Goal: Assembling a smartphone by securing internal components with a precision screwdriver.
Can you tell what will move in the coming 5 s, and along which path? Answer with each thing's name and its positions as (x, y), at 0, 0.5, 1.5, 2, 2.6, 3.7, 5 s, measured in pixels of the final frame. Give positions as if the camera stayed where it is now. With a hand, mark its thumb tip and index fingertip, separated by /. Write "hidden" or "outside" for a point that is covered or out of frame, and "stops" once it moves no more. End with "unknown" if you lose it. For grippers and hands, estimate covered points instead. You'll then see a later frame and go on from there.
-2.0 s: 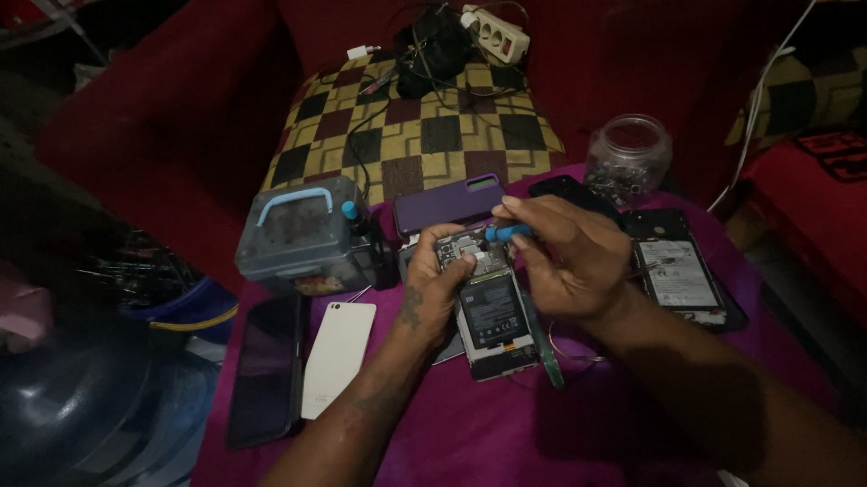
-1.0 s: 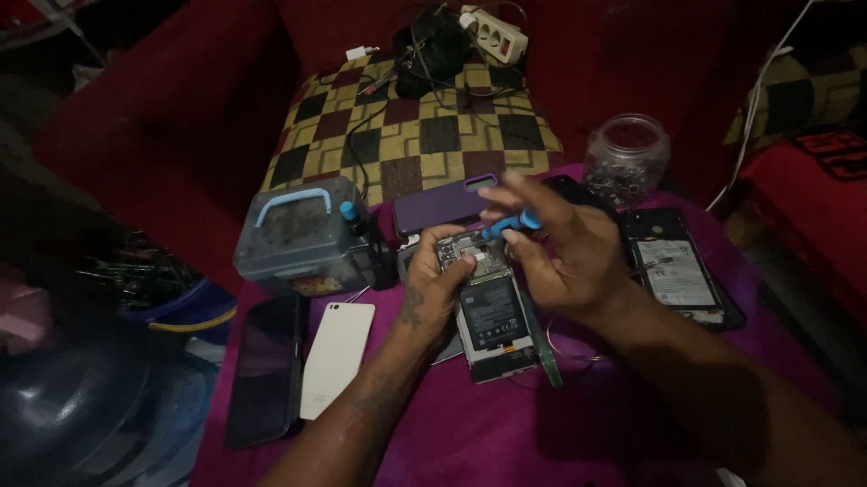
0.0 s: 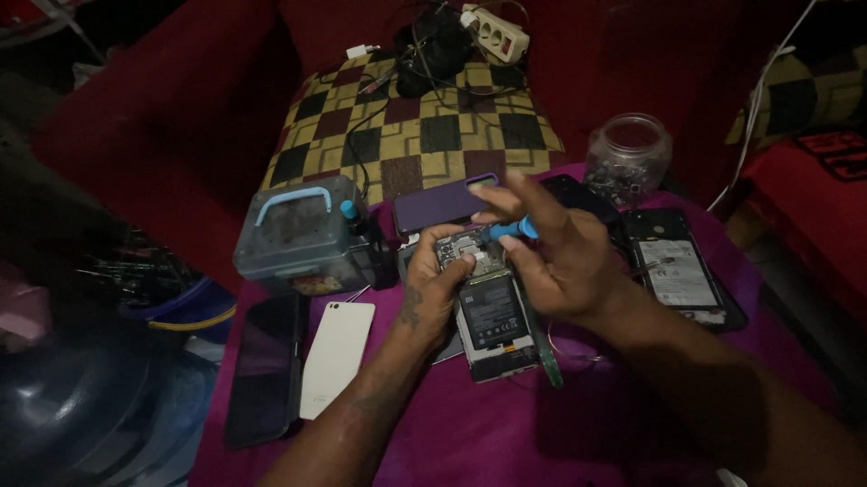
blue precision screwdriver: (512, 230) (513, 228) (507, 227) (513, 228) (498, 233) (512, 228) (512, 212)
right hand: (502, 229)/(502, 171) (499, 227)/(499, 179) (497, 229)/(489, 189) (504, 227)/(513, 170) (496, 232)/(483, 206) (501, 229)/(495, 189) (507, 210)/(505, 168)

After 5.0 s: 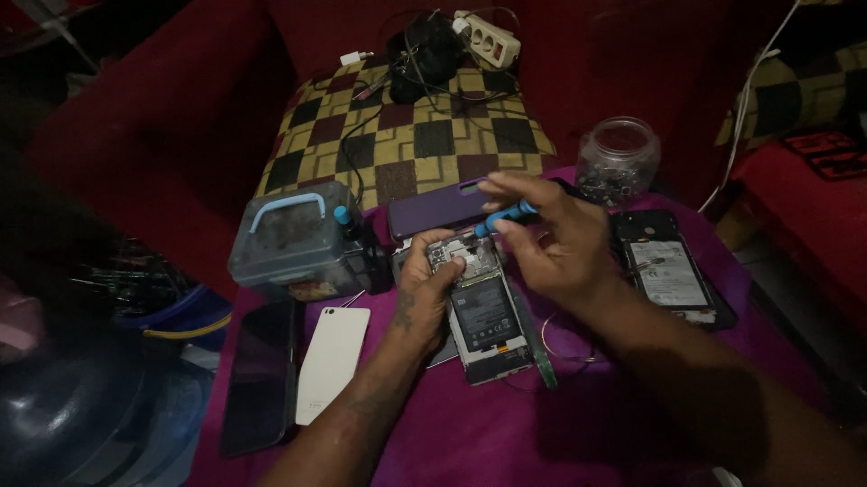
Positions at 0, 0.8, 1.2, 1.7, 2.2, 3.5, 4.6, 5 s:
blue precision screwdriver: (503, 216) (510, 217) (523, 204) (533, 185) (533, 185) (517, 200) (533, 189) (528, 195)
right hand: (498, 215)/(494, 174) (511, 214)/(522, 144) (527, 198)/(558, 124) (539, 175)/(580, 103) (539, 176)/(580, 107) (527, 188)/(551, 132) (539, 185)/(576, 111) (534, 189)/(570, 114)

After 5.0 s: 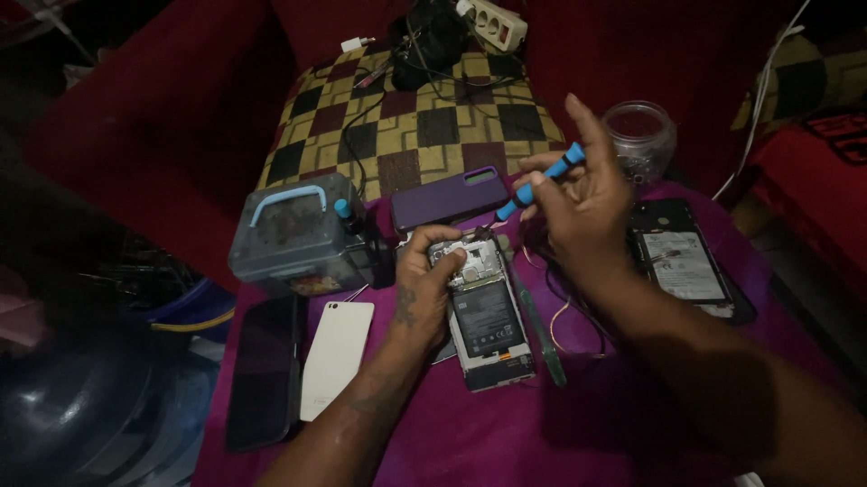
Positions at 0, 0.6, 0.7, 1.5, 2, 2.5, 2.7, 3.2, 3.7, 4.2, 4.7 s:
blue precision screwdriver: (535, 187) (529, 197) (529, 197) (523, 217) (522, 221) (515, 230) (514, 231) (509, 237) (481, 248) (474, 247) (468, 246)
right hand: (541, 180)/(580, 100) (530, 184)/(568, 113) (529, 186)/(568, 117) (521, 201)/(556, 145) (517, 210)/(551, 152) (512, 222)/(539, 166) (509, 222)/(536, 171) (505, 230)/(522, 182) (468, 250)/(463, 215) (469, 241)/(450, 226) (479, 241)/(454, 217)

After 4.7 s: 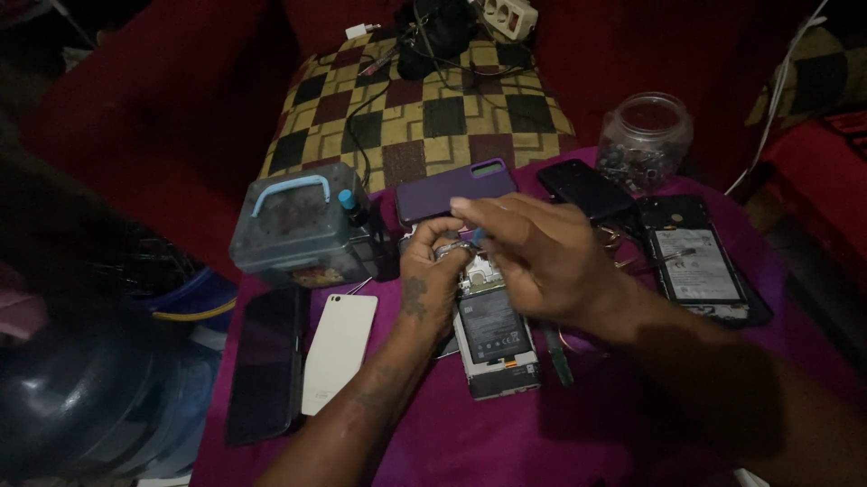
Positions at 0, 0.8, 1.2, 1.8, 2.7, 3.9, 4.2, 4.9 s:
blue precision screwdriver: (478, 237) (494, 226) (503, 218) (494, 230) (538, 195) (531, 273) stops
left hand: (469, 254)/(462, 227) (469, 257)/(460, 223) (469, 257)/(458, 224) (467, 257)/(456, 224) (472, 254)/(457, 221) (472, 255)/(465, 225) (479, 258)/(474, 238) (400, 235)/(407, 237)
right hand: (489, 232)/(463, 206) (491, 225)/(481, 182) (498, 217)/(493, 163) (502, 224)/(481, 183) (541, 176)/(540, 111) (492, 256)/(486, 247) (496, 257)/(486, 244) (491, 267)/(488, 263)

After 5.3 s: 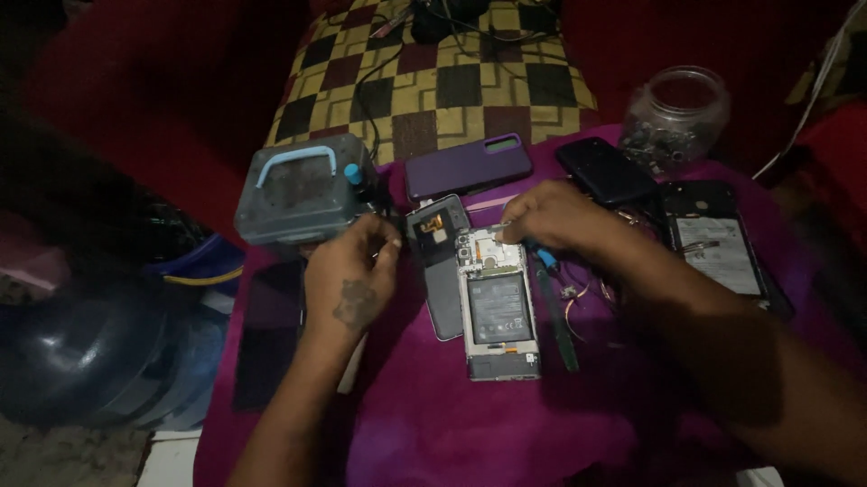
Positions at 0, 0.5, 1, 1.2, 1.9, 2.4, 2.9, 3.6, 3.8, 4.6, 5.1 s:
opened smartphone with exposed battery: (497, 304) (520, 297) (564, 260) (557, 267) (563, 266) (563, 269) (549, 275) (537, 293) (543, 294) (561, 303) (560, 302)
blue precision screwdriver: (542, 254) (566, 239) (614, 195) (605, 201) (606, 200) (604, 203) (590, 207) (576, 223) stops
gray phone back cover: (439, 271) (439, 271) (439, 271) (439, 271) (469, 259) (498, 286) stops
pink tweezers: (488, 204) (488, 204) (488, 204) (488, 204) (488, 204) (488, 204) (488, 204) (488, 204) (488, 204) (508, 189) (510, 189)
left hand: (392, 250)/(393, 244) (429, 243)/(442, 225) (379, 215)/(391, 204) (389, 232)/(398, 223) (493, 305)/(516, 288) (451, 279)/(456, 260) (463, 233)/(483, 206) (471, 213)/(480, 197) (472, 215)/(478, 202) (465, 226)/(477, 208) (462, 211)/(467, 210)
right hand: (506, 242)/(507, 238) (520, 229)/(535, 229) (580, 179)/(584, 183) (571, 189)/(574, 193) (572, 191)/(572, 192) (570, 192)/(573, 197) (555, 202)/(564, 206) (539, 221)/(547, 221) (536, 221)/(546, 222) (535, 231)/(549, 230) (535, 229)/(547, 229)

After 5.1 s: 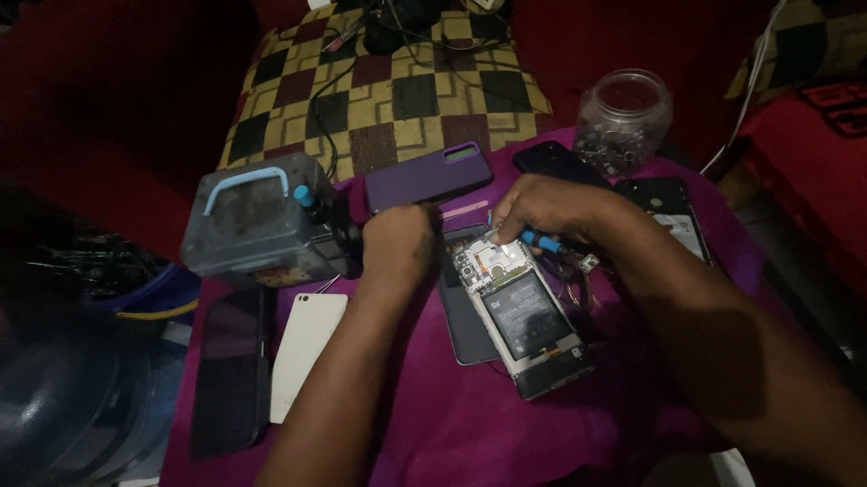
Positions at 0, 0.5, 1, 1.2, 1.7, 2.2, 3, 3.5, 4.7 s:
opened smartphone with exposed battery: (522, 311) (519, 312) (519, 310) (517, 312) (519, 312) (511, 312) (489, 308) (487, 311) (487, 317)
pink tweezers: (461, 211) (470, 216) (471, 170) (458, 163) (434, 206) hidden (498, 240) (469, 245) (480, 233)
left hand: (419, 227)/(425, 226) (418, 216)/(419, 221) (424, 208)/(427, 179) (422, 208)/(427, 178) (444, 233)/(439, 219) (453, 244)/(437, 207) (429, 268)/(447, 217) (430, 274)/(433, 259) (434, 265)/(439, 258)

